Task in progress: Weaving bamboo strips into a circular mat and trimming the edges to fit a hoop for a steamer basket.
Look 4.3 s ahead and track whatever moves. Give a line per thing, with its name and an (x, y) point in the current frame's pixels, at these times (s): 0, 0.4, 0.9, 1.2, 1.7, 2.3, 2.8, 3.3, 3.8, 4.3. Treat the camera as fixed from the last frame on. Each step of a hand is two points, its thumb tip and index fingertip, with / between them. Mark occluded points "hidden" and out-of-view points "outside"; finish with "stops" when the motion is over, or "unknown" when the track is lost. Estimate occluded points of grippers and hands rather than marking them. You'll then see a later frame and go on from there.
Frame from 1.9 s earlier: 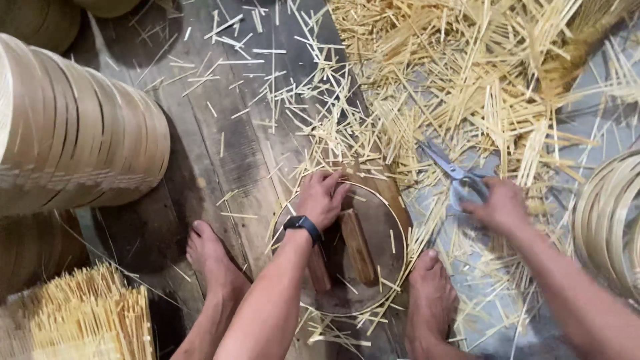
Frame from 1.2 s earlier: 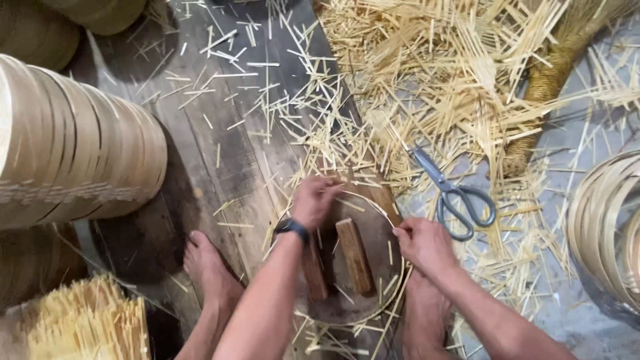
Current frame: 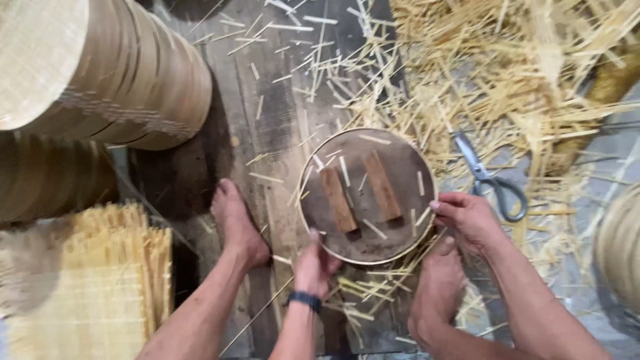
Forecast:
round woven bamboo tray: (367, 197) (367, 193) (353, 166) (401, 144) (357, 155) (332, 188) (369, 182) (338, 114) (16, 35) (38, 39)
dark round wooden mold: (366, 198) (367, 194) (365, 174) (410, 168) (430, 218) (416, 201) (384, 194) stops
left hand: (316, 234)/(327, 239) (348, 248)/(347, 253) (329, 221)/(321, 204) (366, 177)/(360, 146) (316, 146)/(315, 132) (264, 141)/(267, 162) (430, 219)/(409, 189) (283, 204)/(307, 175) (210, 187)/(216, 190) (219, 190)/(225, 192)
right hand: (434, 206)/(435, 200) (432, 202)/(434, 203) (393, 191)/(402, 165) (403, 187)/(403, 174) (473, 221)/(462, 201) (451, 229)/(432, 219) (455, 236)/(447, 226) (454, 232)/(449, 223) (461, 225)/(458, 219) (465, 221)/(463, 217)

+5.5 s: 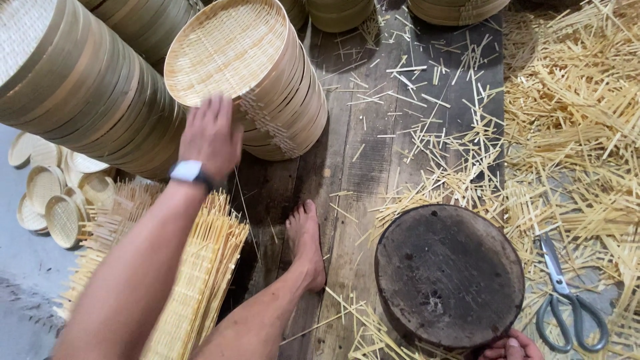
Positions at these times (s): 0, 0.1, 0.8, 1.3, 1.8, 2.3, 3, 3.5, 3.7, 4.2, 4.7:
round woven bamboo tray: (226, 49) (226, 49) (234, 46) (214, 37) (485, 250) (481, 280) (462, 278) (463, 281) (463, 281) (464, 281) (480, 278)
left hand: (311, 217)/(305, 216) (314, 219)/(306, 217) (311, 206)/(310, 204) (306, 227)/(300, 220) (411, 325)/(434, 291) (434, 284)/(429, 251) (395, 253)/(387, 242) (395, 255)/(387, 243) (395, 255)/(387, 244) (396, 255)/(388, 245) (431, 278)/(422, 251)
right hand: (513, 339)/(509, 333) (515, 334)/(511, 328) (525, 334)/(514, 325) (519, 339)/(513, 333) (628, 326)/(583, 303) (580, 316)/(554, 308) (565, 312)/(553, 308) (563, 311)/(552, 304) (566, 314)/(554, 310) (565, 312)/(552, 303) (593, 318)/(558, 315)

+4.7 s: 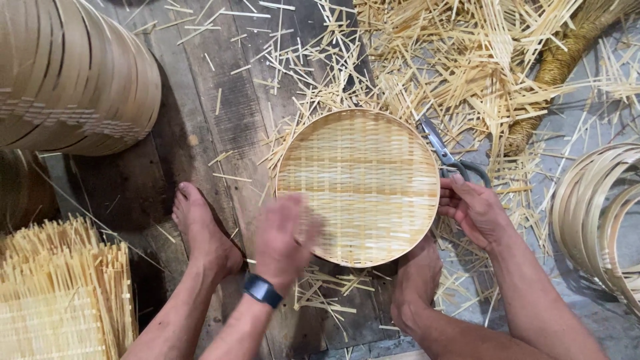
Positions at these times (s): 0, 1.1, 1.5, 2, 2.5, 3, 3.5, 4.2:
left hand: (311, 213)/(292, 191) (270, 193)/(269, 187) stops
right hand: (454, 176)/(432, 184) (433, 184)/(423, 180) (430, 180)/(419, 175) (430, 181)/(422, 173) (429, 181)/(424, 173) (429, 185)/(421, 170) (428, 183)/(417, 160) (430, 178)/(420, 158)

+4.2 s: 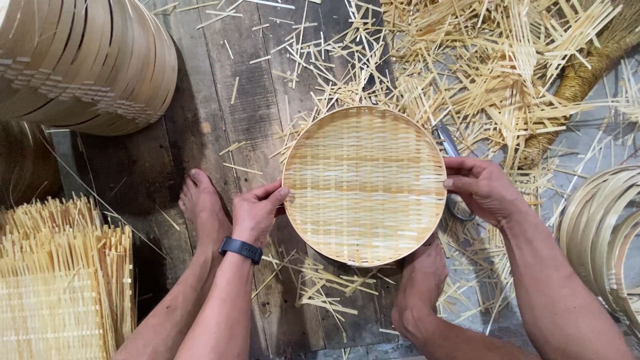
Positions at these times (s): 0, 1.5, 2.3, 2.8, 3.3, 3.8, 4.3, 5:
round woven bamboo tray: (364, 186) (358, 183) outside outside outside stops
square woven bamboo mat: (52, 300) (52, 300) (52, 300) (52, 300) (52, 300) (34, 340) outside (357, 184)
left hand: (285, 190)/(283, 182) (347, 242)/(345, 221) (80, 90)/(95, 89) (172, 180)/(177, 184) (195, 181)/(195, 176) (193, 179)/(189, 178) (196, 175)/(180, 163) (312, 220)/(284, 198)
right hand: (447, 184)/(437, 163) (456, 160)/(436, 158) (425, 236)/(426, 233) unknown

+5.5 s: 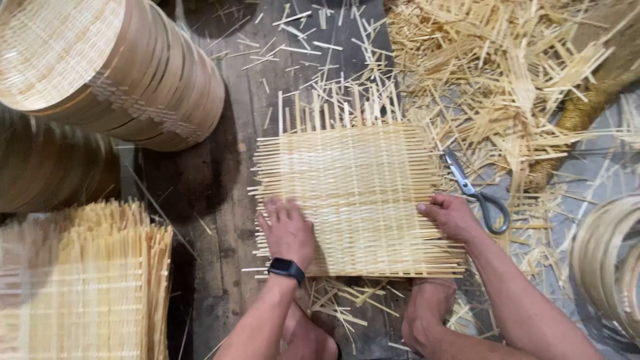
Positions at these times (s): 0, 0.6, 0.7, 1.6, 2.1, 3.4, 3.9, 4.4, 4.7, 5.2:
thin bamboo hoop: hidden hidden hidden outside (390, 149) (347, 150) (369, 159) (368, 176) (355, 191) (354, 191)
left hand: (314, 219)/(292, 198) (350, 252)/(368, 218) (350, 258)/(367, 216) (364, 256)/(376, 207) (296, 146)/(315, 147) (297, 212)/(304, 231) (289, 207)/(301, 223) (274, 191)/(288, 213) (280, 198)/(285, 195) (290, 206)/(285, 197)
right hand: (420, 206)/(420, 209) (455, 209)/(454, 199) (502, 214)/(503, 205) outside (454, 206)/(456, 178) (434, 219)/(410, 239) (475, 191)/(445, 181) (468, 176)/(452, 170) (425, 176)/(425, 167) (418, 180)/(424, 172)

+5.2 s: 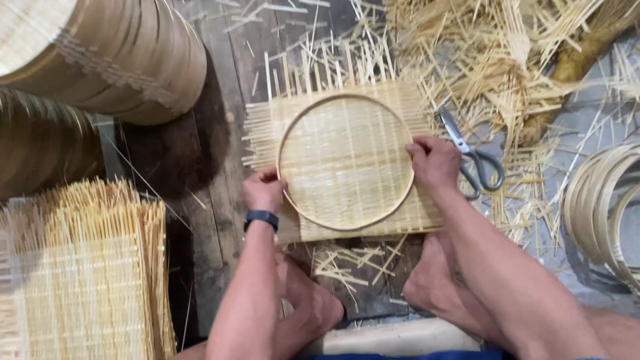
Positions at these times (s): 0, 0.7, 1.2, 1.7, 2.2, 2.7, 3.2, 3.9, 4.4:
square woven bamboo mat: (343, 158) (343, 158) (343, 158) (343, 158) (352, 155) (348, 159) (350, 163) (350, 173) (349, 169)
thin bamboo hoop: (346, 162) (346, 160) (342, 160) (344, 171) (357, 164) (352, 169) (352, 169) (352, 178) (351, 174)
left hand: (282, 181)/(276, 172) (284, 184)/(281, 177) (281, 179)/(278, 178) (280, 183)/(277, 178) (324, 111)/(318, 97) (337, 107)/(336, 102) (337, 102)/(331, 117) (315, 110)/(312, 116) (288, 127)/(294, 142)
right hand: (410, 147)/(416, 139) (408, 143)/(414, 139) (408, 142)/(413, 140) (408, 148)/(411, 146) (334, 218)/(337, 175) (337, 208)/(331, 184) (360, 108)/(363, 114) (312, 103)/(314, 105) (293, 117)/(315, 121)

